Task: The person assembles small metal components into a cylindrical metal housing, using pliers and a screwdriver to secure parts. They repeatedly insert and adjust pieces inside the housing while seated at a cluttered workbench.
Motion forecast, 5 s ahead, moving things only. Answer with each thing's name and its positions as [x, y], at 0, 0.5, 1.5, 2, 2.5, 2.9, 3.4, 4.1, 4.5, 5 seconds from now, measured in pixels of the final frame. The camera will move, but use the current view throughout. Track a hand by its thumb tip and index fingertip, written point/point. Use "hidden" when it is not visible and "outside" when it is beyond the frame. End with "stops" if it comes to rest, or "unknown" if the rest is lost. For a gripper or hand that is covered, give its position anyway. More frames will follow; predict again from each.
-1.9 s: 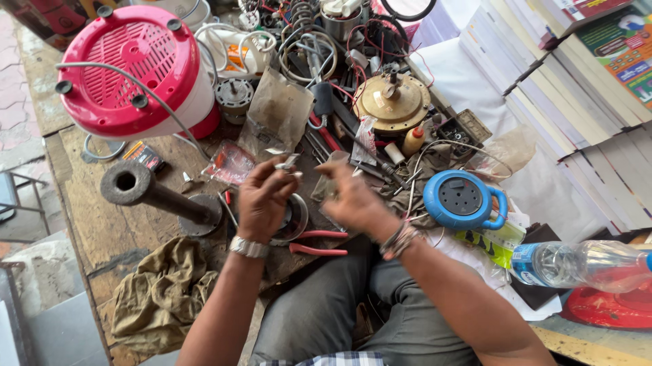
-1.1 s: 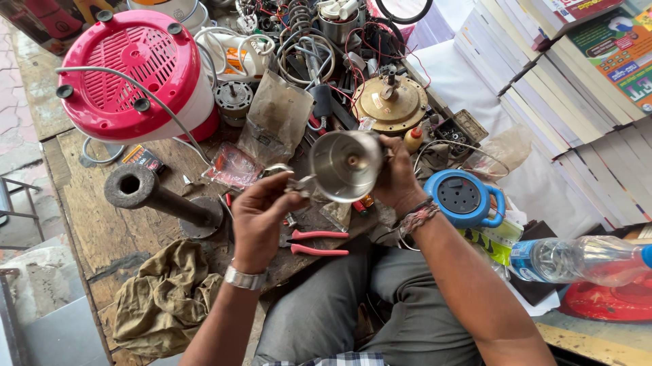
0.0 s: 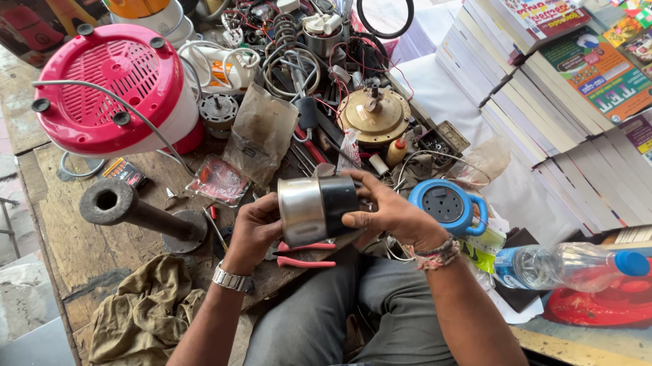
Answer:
steel mixer jar with black base: [318, 208] [300, 217] [291, 218] [290, 218] [295, 213] [317, 195] [363, 180] [357, 184] [348, 172] [342, 172]
left hand: [294, 219]/[297, 204] [275, 223]/[282, 211] [272, 212]/[289, 202] [277, 207]/[294, 195] [275, 209]/[292, 197] [313, 208]/[318, 191] [287, 214]/[285, 205] [324, 236]/[318, 233] [328, 243]/[307, 247] [321, 236]/[314, 236]
right hand: [351, 219]/[343, 173] [329, 248]/[324, 185] [350, 202]/[363, 232] [350, 206]/[353, 221] [311, 241]/[323, 167] [354, 167]/[325, 169] [378, 159]/[351, 159] [383, 161]/[361, 159] [387, 153]/[360, 148] [384, 154]/[358, 150]

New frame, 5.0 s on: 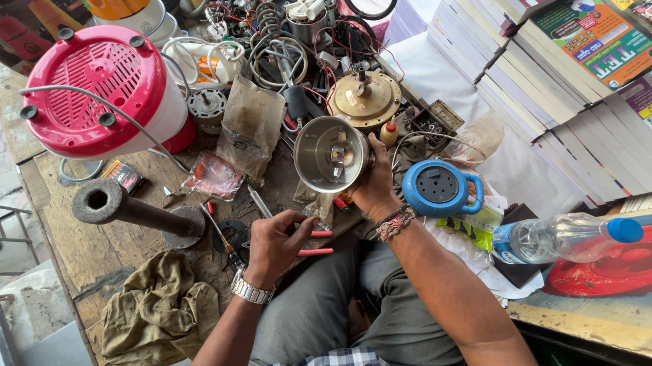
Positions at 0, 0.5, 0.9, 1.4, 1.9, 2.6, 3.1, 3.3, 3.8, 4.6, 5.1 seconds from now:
steel mixer jar with black base: [333, 156] [340, 167] [331, 167] [321, 171] [317, 173] [316, 175] [299, 195] [300, 196] [297, 194] [285, 202] [288, 206]
metal mixer blade with shaft: [339, 156] [342, 161] [336, 162] [321, 178] [319, 177] [316, 176] hidden hidden hidden [245, 184] [279, 163]
left hand: [314, 220]/[308, 221] [320, 226]/[315, 226] [323, 227]/[309, 232] [317, 187]/[313, 171] [314, 186]/[306, 183] [310, 190]/[303, 173] [282, 195]/[298, 182] [283, 194]/[300, 181] [279, 198]/[294, 182] [234, 189]/[237, 183] [272, 169]/[276, 162]
right hand: [373, 134]/[347, 133] [377, 135]/[347, 135] [371, 135]/[342, 134] [357, 140]/[335, 142] [350, 141]/[331, 146] [351, 142]/[329, 147] [298, 225]/[324, 143] [296, 225]/[322, 140] [295, 224]/[326, 138] [278, 225]/[288, 167] [387, 142]/[410, 120]

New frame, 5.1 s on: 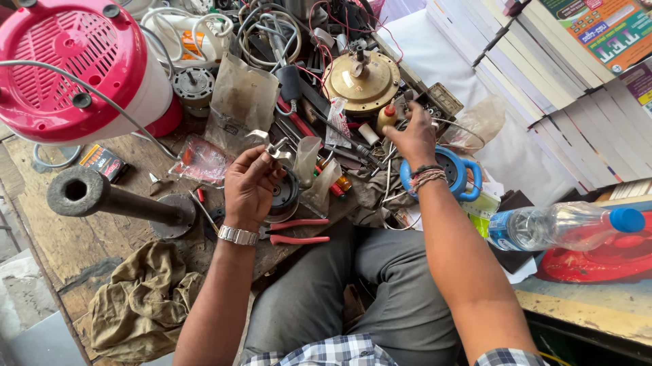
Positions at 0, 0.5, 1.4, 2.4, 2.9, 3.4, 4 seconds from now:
steel mixer jar with black base: [282, 193] [282, 193] [282, 193] [282, 193] [263, 192] [305, 148] [299, 158]
metal mixer blade with shaft: [271, 148] [275, 146] [280, 142] [283, 140] [239, 136] [280, 152] [294, 156]
small oil bottle with red nozzle: [386, 119] [388, 100] [327, 148] [386, 115] [383, 120] stops
left hand: [264, 155]/[268, 147] [271, 154]/[273, 149] [275, 153]/[276, 148] [278, 149]/[279, 144] [232, 143]/[232, 139] [275, 155]/[275, 147] [287, 160]/[285, 153]
right hand: [384, 126]/[408, 103] [376, 110]/[393, 87] [328, 162]/[331, 134] [383, 123]/[394, 102] [254, 216]/[254, 163] [338, 135]/[309, 141] [329, 142]/[301, 150]

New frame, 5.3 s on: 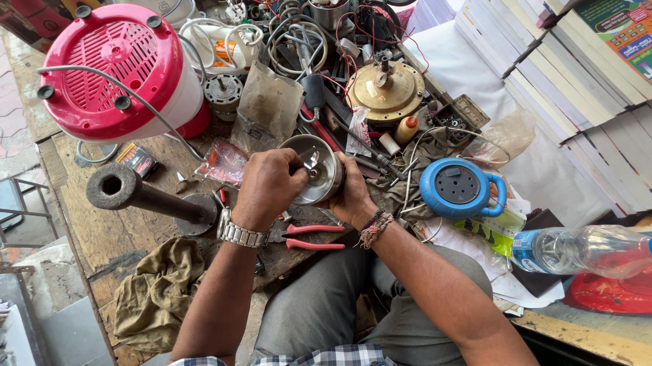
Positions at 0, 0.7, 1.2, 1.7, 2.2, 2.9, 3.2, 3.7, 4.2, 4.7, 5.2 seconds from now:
steel mixer jar with black base: [315, 170] [312, 171] [295, 185] [291, 192] [298, 204] [296, 200] [294, 200] [255, 201] [257, 203] [276, 206] [283, 205]
left hand: [303, 171]/[300, 166] [302, 174]/[301, 162] [281, 190]/[284, 177] [271, 202]/[271, 173] [279, 196]/[296, 185] [280, 191]/[301, 179] [275, 188]/[303, 177] [242, 198]/[261, 181] [244, 201]/[264, 185] [263, 200]/[282, 187] [271, 199]/[287, 187]
right hand: [344, 152]/[318, 160] [340, 148]/[315, 155] [325, 167]/[311, 183] [320, 212]/[315, 181] [368, 157]/[378, 177] [368, 161]/[392, 181] [371, 161]/[397, 183] [389, 163]/[402, 173] [395, 161]/[397, 160] [480, 119]/[480, 113] [475, 137]/[473, 136]

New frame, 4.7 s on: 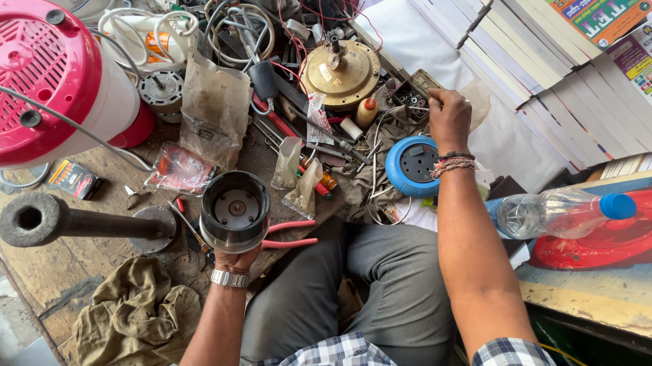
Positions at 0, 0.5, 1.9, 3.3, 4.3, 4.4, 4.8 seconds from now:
steel mixer jar with black base: [235, 211] [243, 210] [250, 208] stops
left hand: [218, 209]/[238, 191] [227, 206]/[244, 191] [233, 202]/[252, 189] stops
right hand: [431, 97]/[431, 90] [429, 115]/[427, 113] [429, 105]/[427, 100] [417, 101]/[407, 93] [413, 110]/[399, 97] [408, 113]/[400, 100] [420, 103]/[421, 99]

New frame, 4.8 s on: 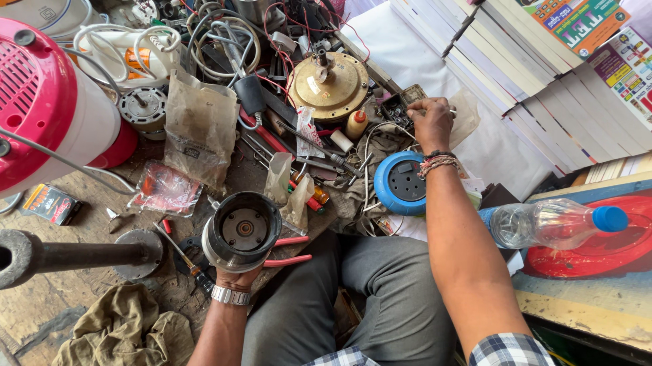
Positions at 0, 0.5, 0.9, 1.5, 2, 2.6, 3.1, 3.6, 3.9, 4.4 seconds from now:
steel mixer jar with black base: [242, 231] [243, 231] [245, 231] [243, 231] [255, 231] [256, 236] [258, 242] [267, 232] [260, 232] [259, 232]
left hand: [223, 227]/[242, 210] [223, 227]/[243, 211] [224, 226]/[244, 212] [224, 226]/[243, 212] [237, 224]/[256, 209] [242, 230]/[268, 212] [253, 228]/[274, 209] [252, 226]/[275, 211] [237, 222]/[277, 210] [241, 223]/[265, 208]
right hand: [410, 114]/[411, 110] [412, 109]/[414, 104] [414, 112]/[411, 109] [401, 120]/[403, 116] [406, 109]/[409, 106] [271, 243]/[261, 232] [277, 241]/[269, 240] [396, 111]/[398, 105] [411, 109]/[413, 102] [394, 117]/[393, 107]

